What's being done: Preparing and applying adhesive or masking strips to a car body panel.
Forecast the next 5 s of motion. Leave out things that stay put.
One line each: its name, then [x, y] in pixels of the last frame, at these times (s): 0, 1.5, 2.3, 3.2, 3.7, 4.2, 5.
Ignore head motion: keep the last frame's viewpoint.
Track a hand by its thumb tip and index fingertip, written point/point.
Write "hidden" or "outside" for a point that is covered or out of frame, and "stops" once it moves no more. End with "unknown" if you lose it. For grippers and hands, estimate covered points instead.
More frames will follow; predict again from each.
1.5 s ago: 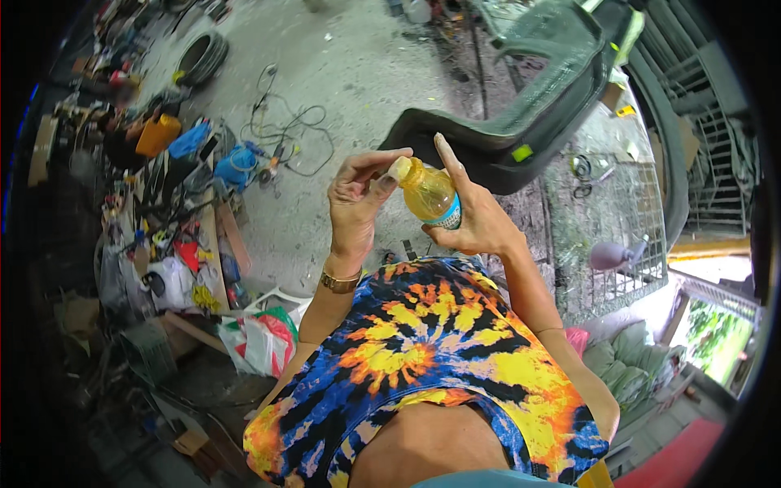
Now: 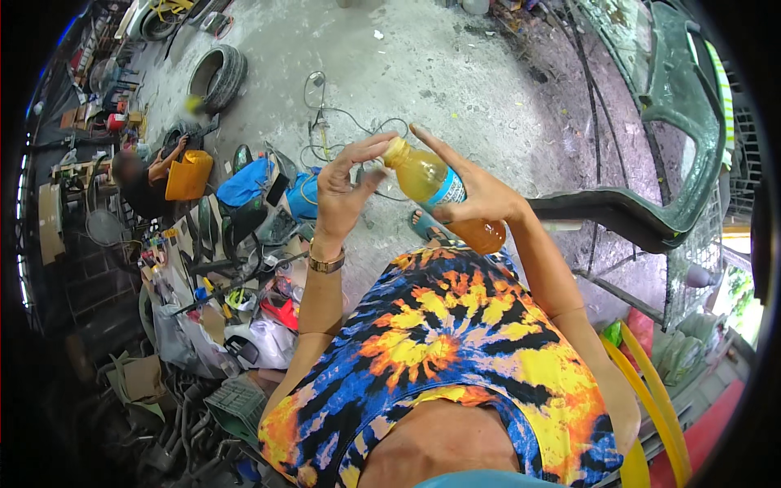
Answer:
plastic bottle of orange drink: [444, 193] outside outside outside [183, 23] [156, 38] [125, 62]
left hand: [389, 169]/[386, 143] outside outside outside [188, 17]/[183, 24] [161, 32]/[156, 39] [129, 56]/[126, 63]
right hand: [439, 211]/[419, 125] outside outside outside outside [203, 10]/[205, 11] [174, 34]/[176, 34]

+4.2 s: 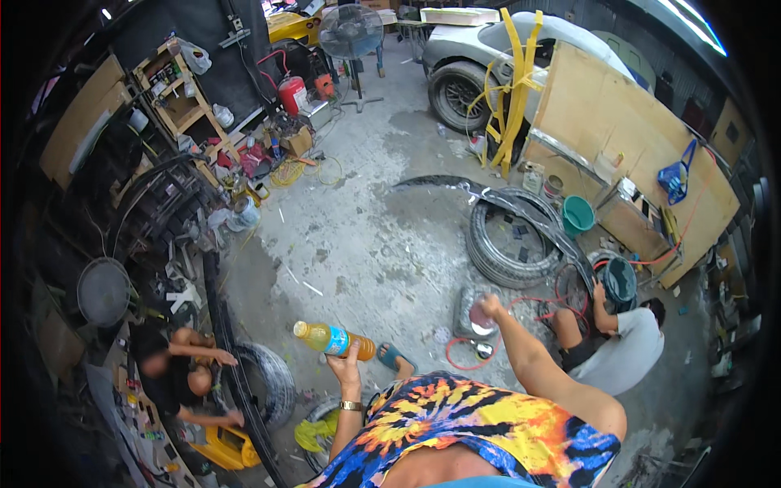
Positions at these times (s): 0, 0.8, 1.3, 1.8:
plastic bottle of orange drink: [334, 340] [298, 166] [312, 108] [358, 77]
left hand: [358, 339]/[337, 330] [312, 165]/[299, 166] [322, 108]/[316, 107] [363, 80]/[359, 77]
right hand: [477, 305]/[478, 302] [417, 208]/[420, 210] [402, 161]/[405, 163] [410, 146]/[408, 148]

